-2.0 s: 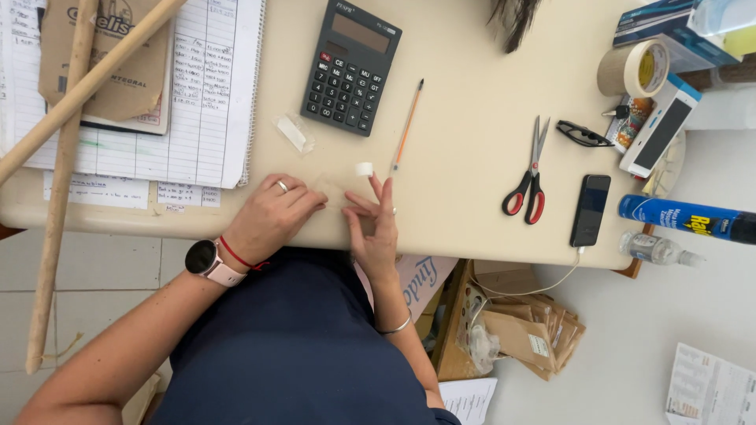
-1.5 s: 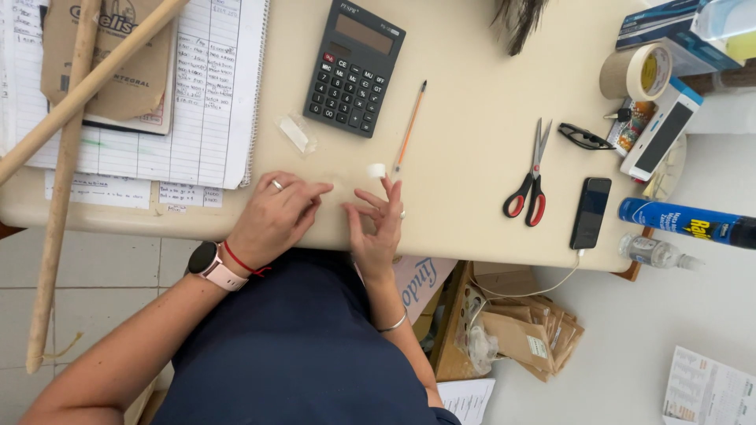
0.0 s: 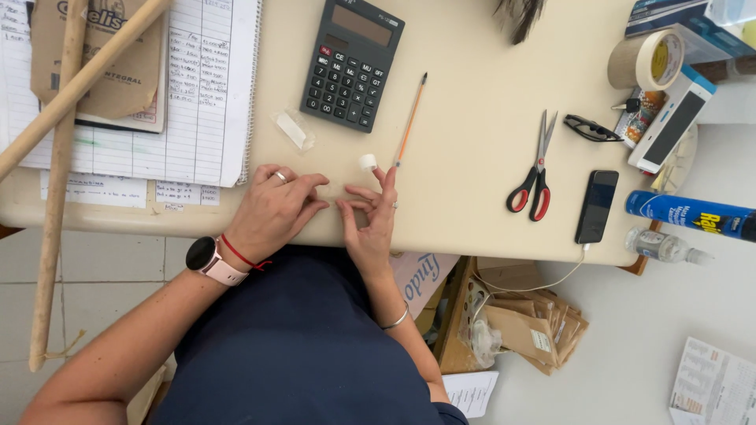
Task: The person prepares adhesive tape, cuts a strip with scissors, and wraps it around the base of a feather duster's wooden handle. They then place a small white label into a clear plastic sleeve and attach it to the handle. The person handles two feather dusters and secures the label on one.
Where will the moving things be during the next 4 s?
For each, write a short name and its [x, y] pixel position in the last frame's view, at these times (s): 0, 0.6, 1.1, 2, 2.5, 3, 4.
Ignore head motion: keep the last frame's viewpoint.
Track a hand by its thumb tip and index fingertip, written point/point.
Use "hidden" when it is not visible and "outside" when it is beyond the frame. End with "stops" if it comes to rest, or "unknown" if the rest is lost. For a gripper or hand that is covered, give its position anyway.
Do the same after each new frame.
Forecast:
small white paper label: [367, 162] [377, 157] [382, 159] [353, 161] [361, 161] [345, 165] [354, 166]
left hand: [321, 200]/[326, 177] [329, 228]/[341, 217] [327, 234]/[339, 216] [331, 242]/[339, 221] [329, 242]/[340, 221] [328, 244]/[337, 222] [319, 195]/[318, 194]
right hand: [342, 201]/[398, 170] [340, 202]/[388, 172] [353, 200]/[408, 168] [334, 194]/[394, 155] [340, 192]/[396, 161] [337, 209]/[380, 170] [335, 213]/[383, 177]

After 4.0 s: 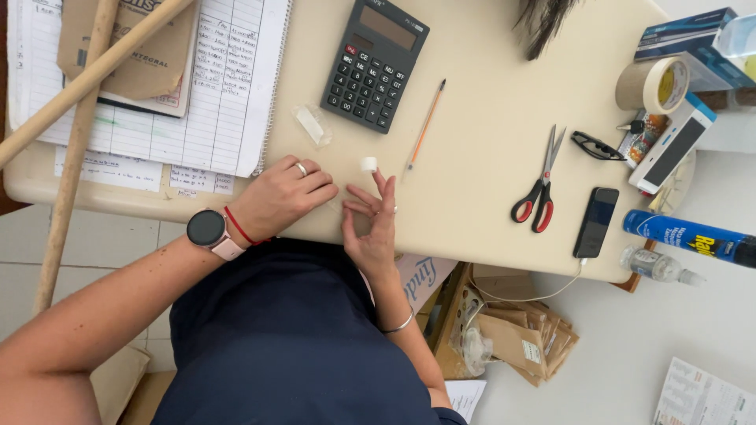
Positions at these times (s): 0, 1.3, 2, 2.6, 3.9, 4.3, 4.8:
white label on clear tape strip: [311, 124] [311, 124] [311, 124] [311, 124] [311, 124] [281, 151] outside
small white paper label: [369, 164] [374, 209] [339, 198] [340, 189] [380, 189] [386, 184] [386, 184]
left hand: [332, 190]/[330, 189] [339, 246]/[349, 210] [342, 252]/[344, 214] [340, 236]/[341, 191] [317, 123]/[301, 110] [257, 142]/[247, 145] outside
right hand: [345, 209]/[398, 177] [376, 208]/[394, 187] [339, 195]/[345, 204] [339, 195]/[349, 203] [376, 209]/[384, 221] [376, 215]/[382, 242] [135, 225]/[138, 219]

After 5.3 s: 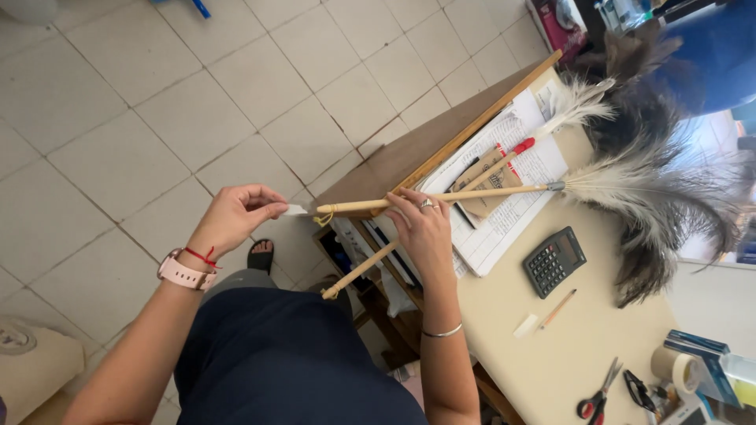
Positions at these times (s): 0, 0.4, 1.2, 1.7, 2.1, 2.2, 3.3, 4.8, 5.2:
feather duster with grey band and wooden handle: [554, 187] [555, 182] [550, 175] [550, 175] [550, 175] [550, 175] [552, 177] [397, 177] [385, 186]
white label on clear tape strip: [293, 210] [309, 215] [325, 235] [323, 234] [327, 236] [340, 235] [427, 235] [346, 204] [347, 207]
left hand: [286, 207]/[286, 202] [298, 215]/[300, 208] [314, 217]/[316, 225] [329, 229]/[326, 225] [325, 229]/[327, 226] [315, 224]/[317, 219] [301, 231]/[298, 226] [363, 196]/[369, 199] [364, 191]/[367, 208]
right hand: [387, 211]/[388, 197] [383, 208]/[383, 197] [344, 229]/[344, 219] [327, 234]/[334, 209] [323, 238]/[339, 214] [331, 231]/[346, 210] [413, 210]/[425, 203] [443, 164]/[441, 148] [430, 176]/[430, 156]

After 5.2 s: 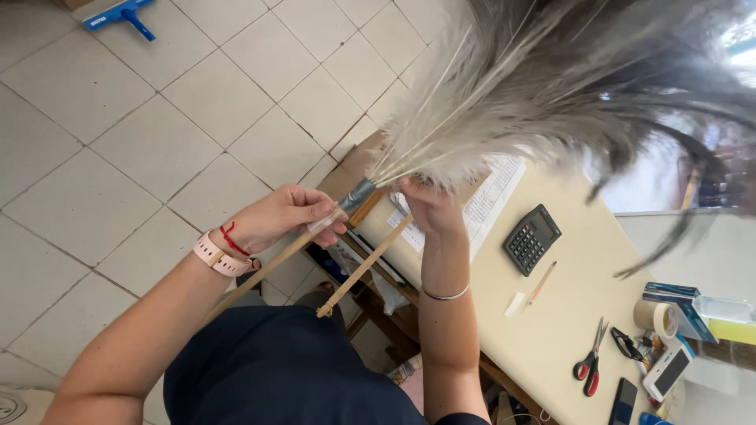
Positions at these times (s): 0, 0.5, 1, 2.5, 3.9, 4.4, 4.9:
feather duster with grey band and wooden handle: [358, 195] [354, 187] [352, 205] [366, 207] [350, 256] [350, 257] [350, 264]
white label on clear tape strip: [324, 221] [333, 213] [329, 222] [366, 205] [352, 251] [357, 253] [357, 262]
left hand: [336, 205]/[343, 220] [350, 201]/[351, 195] [343, 203]/[347, 203] [333, 235]/[348, 251] [344, 247]/[361, 261] [366, 231]/[374, 261] [369, 241]/[373, 266]
right hand: [400, 179]/[396, 159] [381, 178]/[384, 165] [378, 191]/[383, 163] [385, 199]/[366, 187] [390, 214]/[370, 203] [387, 212]/[360, 190] [440, 189]/[405, 175]

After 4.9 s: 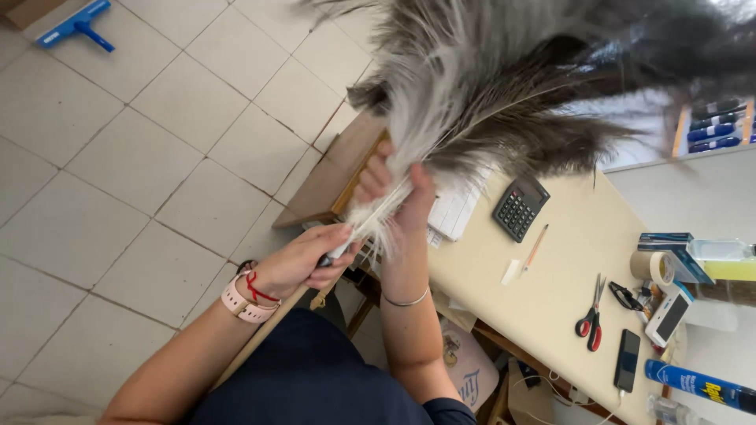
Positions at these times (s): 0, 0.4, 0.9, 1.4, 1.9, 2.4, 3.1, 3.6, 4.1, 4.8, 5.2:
feather duster with grey band and wooden handle: [337, 250] [338, 252] [337, 252] [337, 254] [329, 259] [327, 259] [322, 263] [312, 253] [318, 235] [327, 246] [343, 255]
white label on clear tape strip: [340, 247] [344, 246] [334, 250] [342, 249] [336, 254] [338, 251] [340, 247] [333, 232] [326, 222] [338, 230] [356, 238]
left hand: [350, 225]/[357, 249] [349, 225]/[366, 254] [344, 234]/[352, 249] [363, 228]/[357, 249] [355, 234]/[353, 259] [358, 229]/[353, 255] [368, 224]/[356, 249] [351, 212]/[360, 226] [323, 240]/[315, 260] [325, 248]/[323, 280] [339, 260]/[331, 285]
right hand: [416, 162]/[379, 153] [418, 131]/[410, 174] [406, 133]/[401, 177] [405, 136]/[402, 178] [398, 139]/[395, 179] [389, 144]/[392, 182] [379, 152]/[381, 189] [368, 147]/[366, 183] [338, 213]/[309, 214] [360, 221]/[325, 215] [381, 229]/[357, 219]

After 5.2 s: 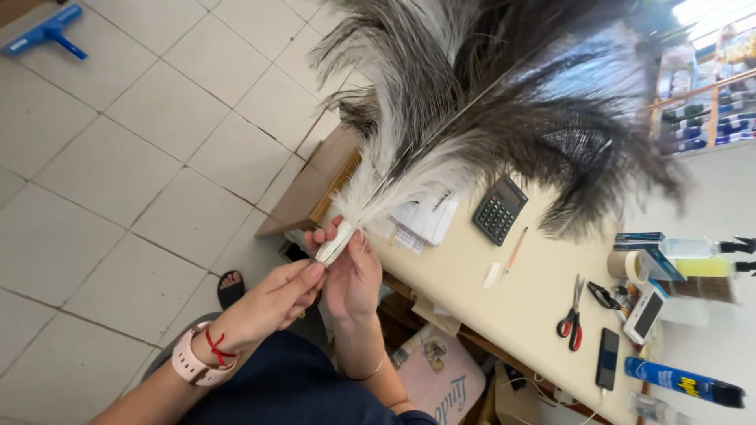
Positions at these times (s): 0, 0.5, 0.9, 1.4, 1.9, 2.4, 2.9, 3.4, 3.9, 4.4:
feather duster with grey band and wooden handle: [323, 261] [326, 292] [301, 286] [301, 292] [303, 297] [348, 319] [371, 298] [388, 294] [412, 295] [438, 201]
white label on clear tape strip: [335, 243] [426, 207] [404, 196] [416, 192] [435, 189] [514, 262] [520, 219] [530, 193] [544, 177] hidden
left hand: [319, 265]/[311, 292] [323, 295]/[320, 323] [294, 286]/[285, 317] [291, 296]/[283, 322] [291, 298]/[282, 327] [341, 324]/[327, 348] [358, 300]/[347, 325] [360, 298]/[354, 321] [385, 298]/[383, 320] [452, 215]/[443, 198]
right hand: [360, 234]/[336, 224] [433, 205]/[423, 195] [435, 223]/[392, 180] [425, 195]/[407, 185] [447, 192]/[430, 181] [518, 265]/[508, 252] [529, 225]/[518, 215] [539, 196]/[527, 187] [555, 182]/[539, 172] [498, 277]/[501, 257]

